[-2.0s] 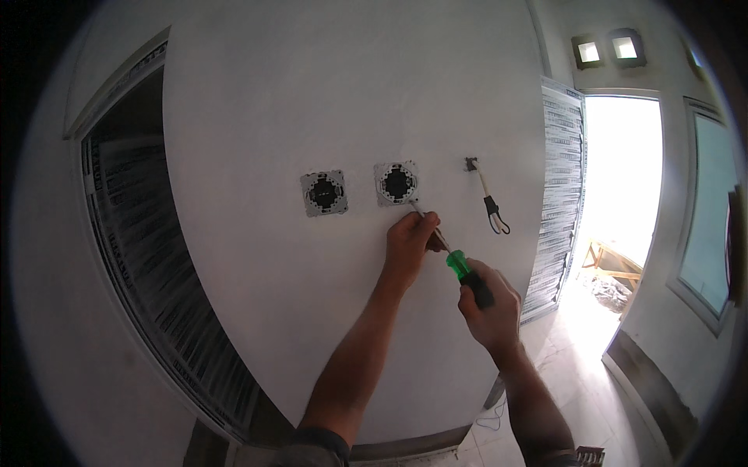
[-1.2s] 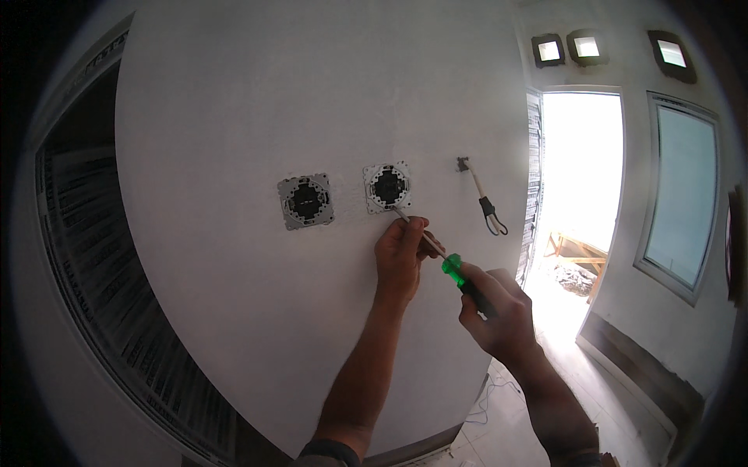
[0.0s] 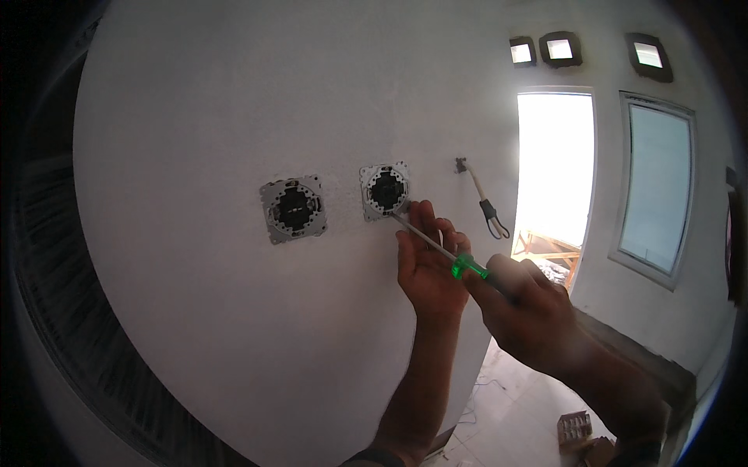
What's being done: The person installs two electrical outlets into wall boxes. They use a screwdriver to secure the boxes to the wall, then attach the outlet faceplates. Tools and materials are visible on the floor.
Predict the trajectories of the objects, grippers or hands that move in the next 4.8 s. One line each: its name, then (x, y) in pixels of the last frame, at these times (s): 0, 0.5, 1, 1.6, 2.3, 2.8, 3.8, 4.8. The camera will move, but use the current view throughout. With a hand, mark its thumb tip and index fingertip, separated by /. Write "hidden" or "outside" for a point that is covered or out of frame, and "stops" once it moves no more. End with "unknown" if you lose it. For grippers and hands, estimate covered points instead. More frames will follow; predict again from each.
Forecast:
green and black screwdriver: (460, 264) (467, 257) (467, 260) (460, 252) (470, 241) (465, 236) (452, 211) (456, 202)
left hand: (405, 234)/(413, 206) (420, 230)/(416, 202) (422, 232)/(414, 203) (424, 229)/(414, 203) (421, 229)/(421, 204) (414, 210)/(426, 202) (427, 219)/(449, 194) (440, 216)/(451, 188)
right hand: (491, 305)/(472, 271) (486, 285)/(482, 253) (488, 301)/(478, 259) (485, 290)/(483, 255) (491, 263)/(497, 240) (483, 263)/(487, 241) (479, 238)/(477, 211) (488, 235)/(488, 212)

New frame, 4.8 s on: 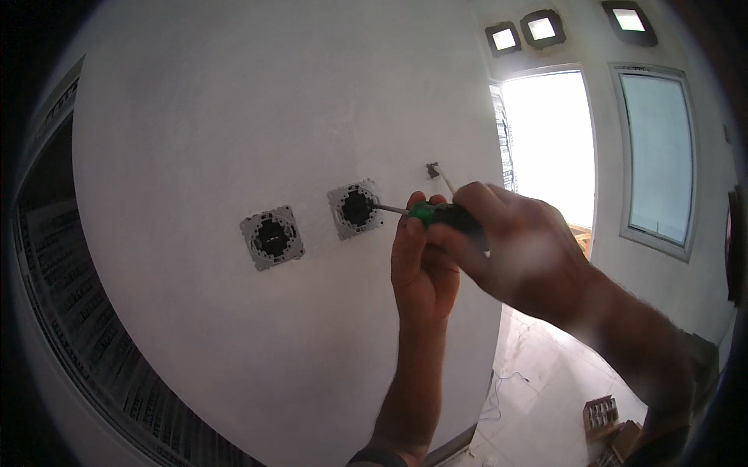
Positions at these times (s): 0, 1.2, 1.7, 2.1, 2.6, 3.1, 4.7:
green and black screwdriver: (421, 214) (427, 246) (409, 246) (402, 246) (405, 231) (410, 233) (414, 244)
left hand: (409, 228)/(418, 198) (413, 249)/(413, 216) (402, 259)/(401, 222) (391, 259)/(395, 221) (394, 237)/(410, 212) (404, 236)/(408, 208) (435, 257)/(414, 220)
right hand: (453, 243)/(450, 221) (460, 284)/(459, 247) (433, 291)/(441, 247) (432, 286)/(432, 256) (457, 266)/(438, 238) (439, 261)/(441, 242) (436, 257)/(427, 248)

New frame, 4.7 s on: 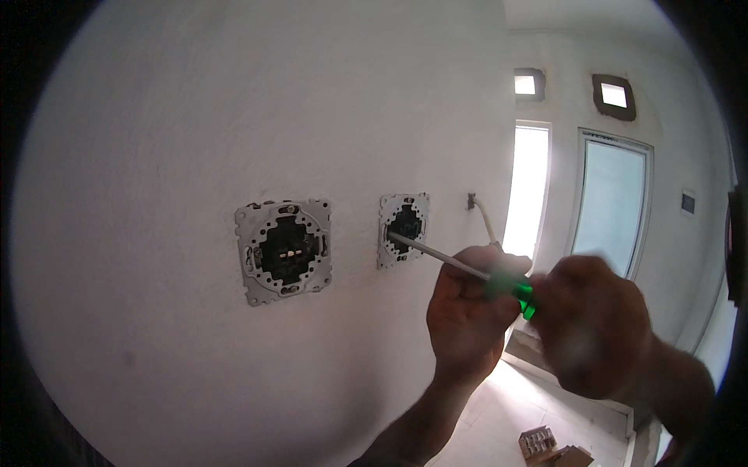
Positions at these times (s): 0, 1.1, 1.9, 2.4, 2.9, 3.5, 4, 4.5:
green and black screwdriver: (500, 284) (498, 281) (494, 285) (515, 310) (476, 291) (484, 273) (462, 253) (481, 256)
left hand: (510, 300)/(486, 253) (504, 305)/(492, 249) (498, 302)/(498, 250) (489, 297)/(486, 263) (429, 259)/(427, 242) (429, 255)/(431, 234) (436, 270)/(428, 229) (410, 263)/(408, 240)
right hand: (546, 302)/(547, 292) (538, 332)/(534, 297) (526, 336)/(528, 298) (534, 352)/(544, 319) (506, 330)/(519, 303) (523, 318)/(525, 290) (516, 291)/(509, 272) (482, 262)/(484, 228)

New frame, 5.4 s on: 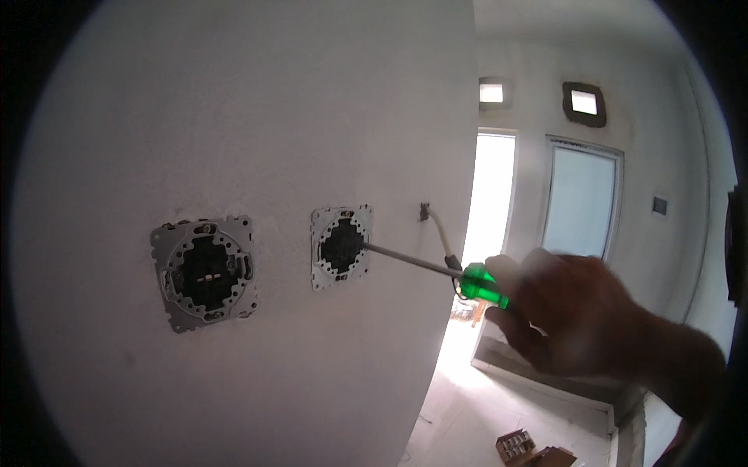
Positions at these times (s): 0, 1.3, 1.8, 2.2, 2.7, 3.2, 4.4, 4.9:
green and black screwdriver: (472, 280) (528, 344) (389, 374) (358, 381) (357, 398) (363, 407) (367, 399) (338, 413)
left hand: outside (439, 389)/(439, 376) (285, 344)/(292, 318) (257, 333)/(262, 302) (260, 340)/(264, 302) (271, 342)/(277, 305) (275, 348)/(325, 334) (260, 346)/(301, 346)
right hand: (501, 311)/(500, 287) (545, 371)/(546, 337) (446, 421)/(437, 382) (402, 437)/(400, 394) (390, 454)/(391, 407) (390, 466)/(396, 421) (398, 460)/(422, 414) outside/(373, 443)

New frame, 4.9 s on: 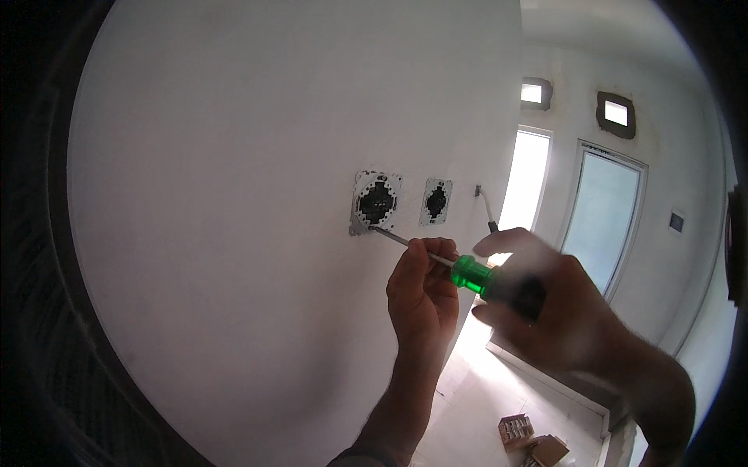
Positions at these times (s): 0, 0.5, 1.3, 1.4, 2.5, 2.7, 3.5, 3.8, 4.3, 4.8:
green and black screwdriver: (464, 271) (462, 277) (454, 248) (463, 236) (452, 248) (453, 249) (474, 229) (472, 227) (469, 227) (462, 229)
left hand: (409, 247)/(437, 246) (414, 242)/(429, 243) (415, 237)/(432, 227) (442, 249)/(460, 228) (402, 227)/(406, 203) (404, 226)/(408, 203) (455, 248)/(452, 210) (440, 233)/(455, 212) (435, 235)/(458, 219) (435, 231)/(453, 211)
right hand: (486, 312)/(488, 272) (487, 316)/(492, 285) (481, 290)/(481, 260) (485, 274)/(483, 248) (485, 301)/(505, 266) (484, 303)/(505, 270) (510, 273)/(528, 248) (511, 262)/(527, 243) (503, 280)/(513, 244) (496, 270)/(501, 243)

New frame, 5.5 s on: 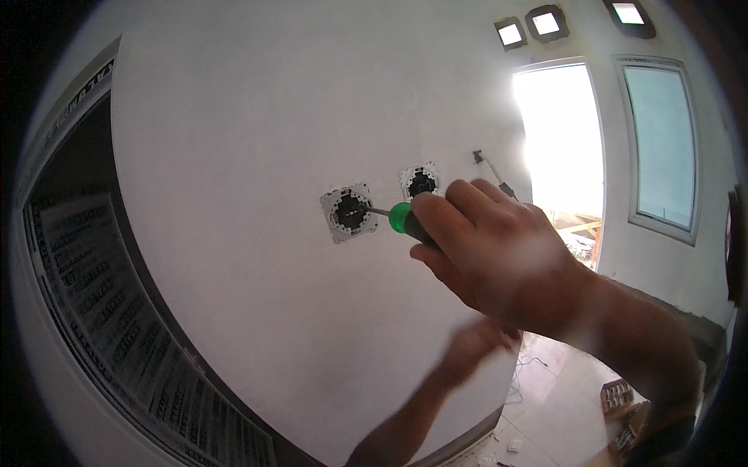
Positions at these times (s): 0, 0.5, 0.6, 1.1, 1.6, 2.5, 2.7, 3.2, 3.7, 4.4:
green and black screwdriver: (400, 217) (404, 222) (402, 219) (396, 220) (405, 218) (394, 244) (388, 244) (385, 236) (396, 225) (400, 235)
left hand: (497, 344)/(511, 330) outside outside (482, 445)/(480, 444) (388, 249)/(403, 239) (358, 234)/(363, 219) (357, 236)/(364, 220) (372, 244)/(382, 209) (395, 238)/(395, 210) (365, 230)/(378, 215)
right hand: (444, 253)/(428, 217) (433, 258)/(423, 230) (432, 258)/(419, 230) (423, 248)/(417, 216) (418, 251)/(418, 221) (431, 285)/(411, 264) (431, 287)/(403, 270) (423, 267)/(411, 246) (430, 257)/(433, 223) (438, 256)/(421, 232)

